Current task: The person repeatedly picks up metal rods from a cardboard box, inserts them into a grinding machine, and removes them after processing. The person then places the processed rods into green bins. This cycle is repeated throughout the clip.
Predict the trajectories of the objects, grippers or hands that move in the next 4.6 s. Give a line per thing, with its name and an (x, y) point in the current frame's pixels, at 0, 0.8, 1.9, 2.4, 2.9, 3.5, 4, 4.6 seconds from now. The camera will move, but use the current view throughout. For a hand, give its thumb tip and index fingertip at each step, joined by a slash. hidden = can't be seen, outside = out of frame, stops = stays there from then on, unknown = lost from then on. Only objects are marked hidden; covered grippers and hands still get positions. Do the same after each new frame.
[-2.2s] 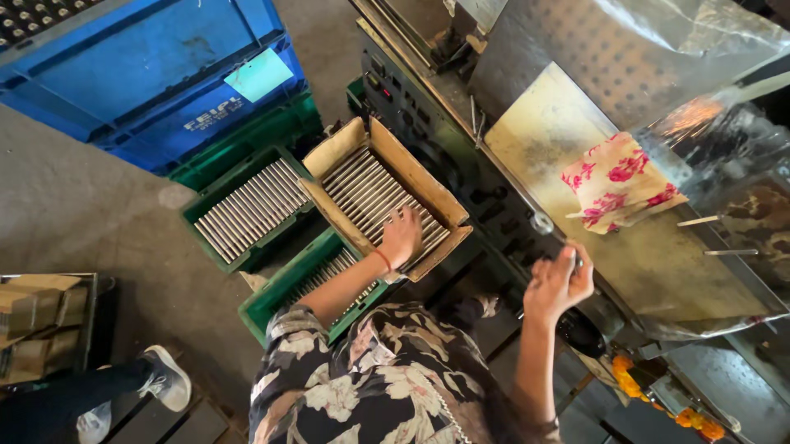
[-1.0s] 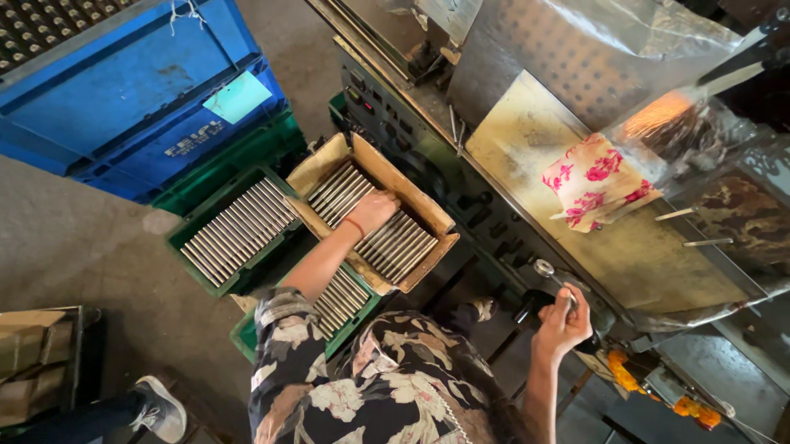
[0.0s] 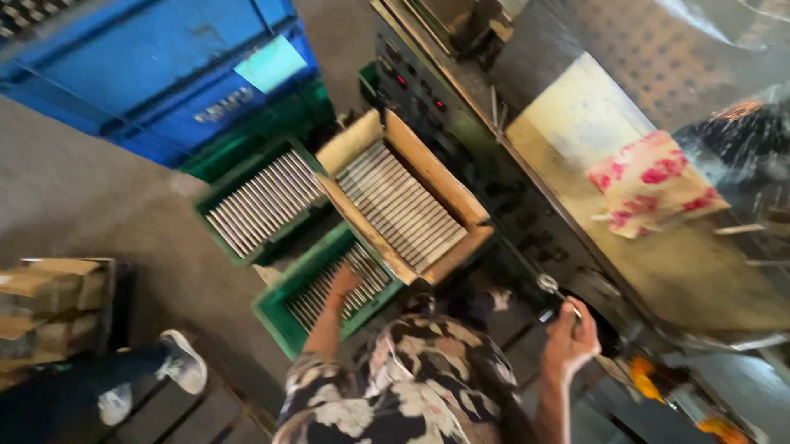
steel ring clamp with handle: (555, 290) (534, 287) (555, 246) (549, 271) (567, 267) (606, 278) (674, 257) (705, 114)
steel rod: hidden (350, 266) (519, 266) (551, 273) (569, 261) (565, 279) (642, 262) (722, 148)
left hand: (365, 260)/(354, 253) (356, 256)/(350, 250) (543, 248)/(557, 229) (552, 285)/(553, 265) (582, 279)/(577, 269) (618, 283)/(612, 276) (697, 272)/(678, 264) (749, 111)/(730, 102)
right hand: (567, 305)/(569, 301) (546, 301)/(549, 296) (569, 268)/(572, 258) (574, 281)/(553, 294) (570, 289)/(583, 290) (592, 320)/(578, 322) (669, 293)/(643, 304) outside

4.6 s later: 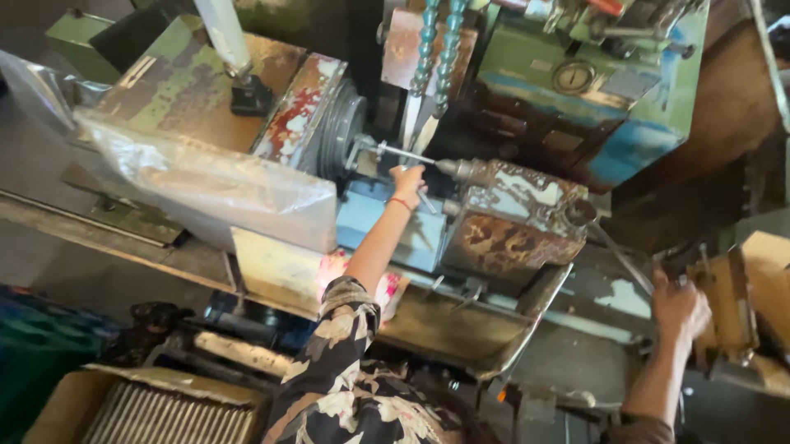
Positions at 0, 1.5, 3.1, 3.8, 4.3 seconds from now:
steel ring clamp with handle: (405, 173) (379, 156) hidden hidden hidden
steel ring clamp with handle: (380, 149) (372, 167) (239, 320) (199, 390) (172, 384)
steel rod: (422, 196) (408, 159) (402, 148) hidden hidden
steel rod: (407, 154) (398, 162) (209, 342) outside outside
long steel tailstock lever: (623, 258) (626, 276) (639, 248) hidden hidden
left hand: (426, 159)/(413, 158) (393, 146)/(380, 144) (253, 314)/(242, 321) (205, 369)/(192, 397) (172, 382)/(192, 391)
right hand: (652, 265)/(673, 281) (678, 307)/(665, 332) (396, 340)/(391, 333) (237, 350)/(226, 358) (197, 369)/(197, 362)

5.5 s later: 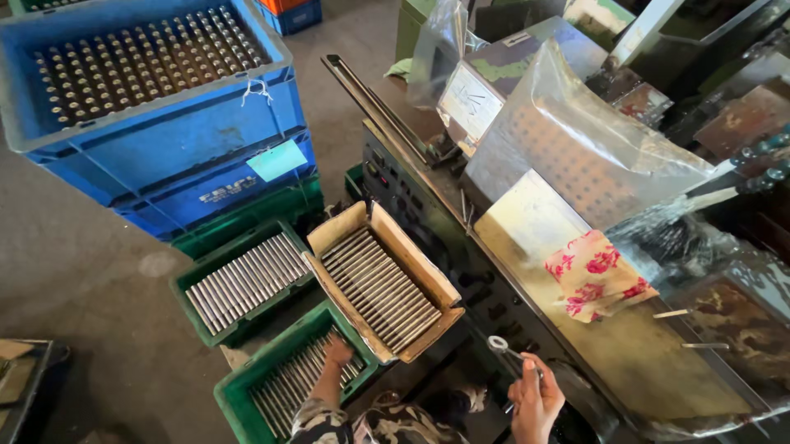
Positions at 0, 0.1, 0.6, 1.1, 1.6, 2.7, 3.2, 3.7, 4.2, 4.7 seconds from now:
steel ring clamp with handle: (505, 348) (503, 355) (503, 353) (491, 340) (486, 307) (485, 312) (502, 332) (514, 337) (519, 340) (533, 336)
steel rod: hidden hidden hidden (327, 309) (467, 309) (446, 340) (493, 328) (465, 349) (474, 368) (492, 363)
left hand: (353, 333)/(343, 329) (352, 331)/(340, 325) (347, 325)/(335, 312) (312, 310)/(305, 299) (466, 321)/(471, 298) (495, 317)/(488, 316) (520, 342)/(511, 331) (527, 341)/(523, 340) (534, 347)/(522, 343) (541, 343)/(534, 339)
right hand: (529, 363)/(523, 357) (528, 370)/(522, 362) (525, 369)/(519, 360) (513, 355)/(506, 347) (509, 324)/(503, 316) (501, 334)/(506, 331) (518, 353)/(525, 344) (519, 369)/(508, 380) (530, 376)/(525, 393) (536, 369)/(536, 385)

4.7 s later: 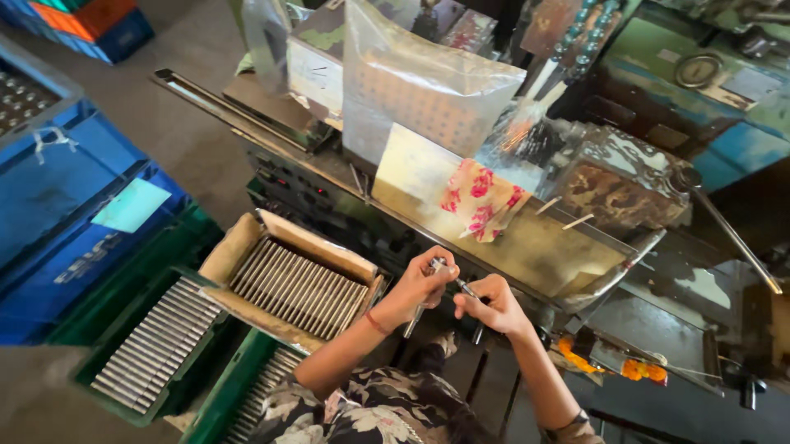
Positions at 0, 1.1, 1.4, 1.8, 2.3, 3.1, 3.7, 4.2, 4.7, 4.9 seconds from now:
steel ring clamp with handle: hidden hidden hidden (494, 113) (494, 113) (508, 114) (487, 128) (487, 128) (484, 128) (503, 96)
steel ring clamp with handle: (446, 270) (511, 131) (511, 131) (510, 127) (513, 128) (522, 112) (501, 112) (501, 110) (499, 111) (507, 98)
steel rod: hidden hidden hidden hidden (511, 128) (518, 133) (500, 141) (502, 135) (503, 134) (519, 117)
steel rod: (420, 308) (525, 160) (519, 158) (517, 155) (517, 153) (536, 133) (517, 131) (520, 124) (520, 124) (531, 113)
long steel tailstock lever: (737, 241) (718, 241) (719, 243) (725, 245) (728, 244) (730, 239) (732, 236) (726, 239) (743, 238) (745, 237)
left hand: (453, 273)/(447, 272) (524, 120)/(506, 125) (517, 119)/(510, 123) (515, 116)/(511, 125) (520, 121)/(510, 117) (528, 116)/(516, 111) (513, 119)/(496, 114) (511, 112)/(491, 109) (507, 112)/(489, 113) (520, 89)/(510, 94)
right hand: (457, 297)/(464, 310) (750, 271)/(748, 293) (757, 276)/(748, 300) (768, 284)/(755, 306) (769, 289)/(755, 309) (779, 290)/(766, 305) (779, 291)/(767, 305) (759, 291)/(750, 314) (765, 305)/(773, 319) (756, 331)/(756, 343)

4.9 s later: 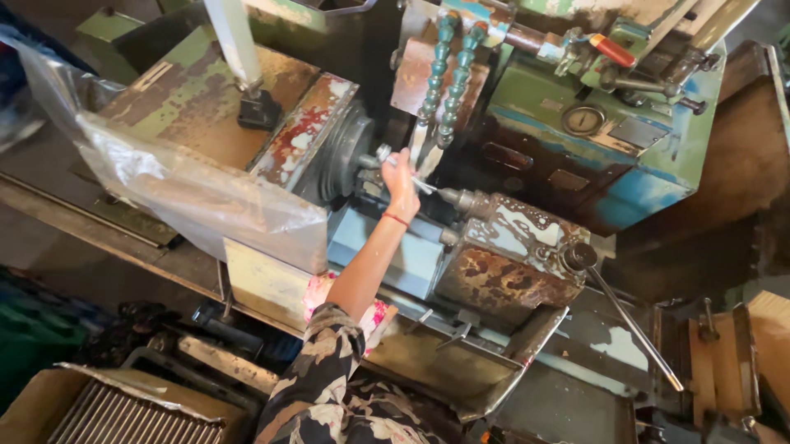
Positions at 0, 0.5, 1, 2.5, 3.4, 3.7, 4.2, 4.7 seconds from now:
steel ring clamp with handle: (388, 155) (347, 251) (210, 319) outside outside outside outside (79, 439)
steel rod: (410, 176) (340, 258) (218, 354) (110, 433) outside (144, 436) outside (78, 438)
flat metal snap gauge: (454, 335) (454, 335) (461, 319) outside outside outside hidden hidden
left hand: (406, 146)/(398, 151) (362, 260)/(353, 273) (193, 316)/(218, 333) outside outside (70, 441)/outside outside/(65, 442) (101, 416)/(106, 428)
right hand: (665, 395)/(668, 405) (578, 411)/(576, 408) (474, 288)/(487, 302) (159, 411)/(166, 419) (156, 426)/(174, 418) (172, 419)/(182, 412) unknown

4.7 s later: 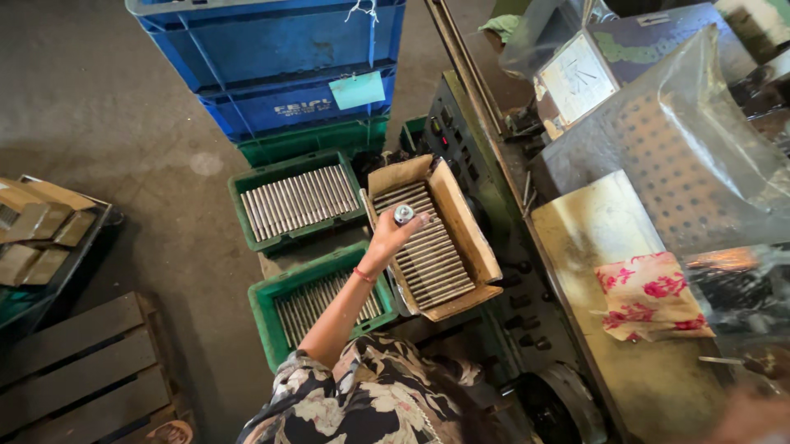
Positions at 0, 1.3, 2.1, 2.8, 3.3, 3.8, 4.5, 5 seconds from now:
steel ring clamp with handle: (407, 216) (431, 231) (537, 325) (507, 339) (521, 317) (511, 273) (507, 281) (523, 302)
steel rod: (404, 215) (422, 252) (355, 205) hidden hidden hidden hidden hidden
steel rod: hidden hidden hidden hidden (361, 257) (490, 270) (499, 276) (516, 296)
left hand: (426, 214)/(417, 223) (445, 223)/(443, 237) (359, 215)/(363, 219) (370, 281)/(358, 267) (353, 254)/(353, 247) (493, 280)/(502, 258) (520, 294)/(515, 283) (539, 315)/(530, 307)

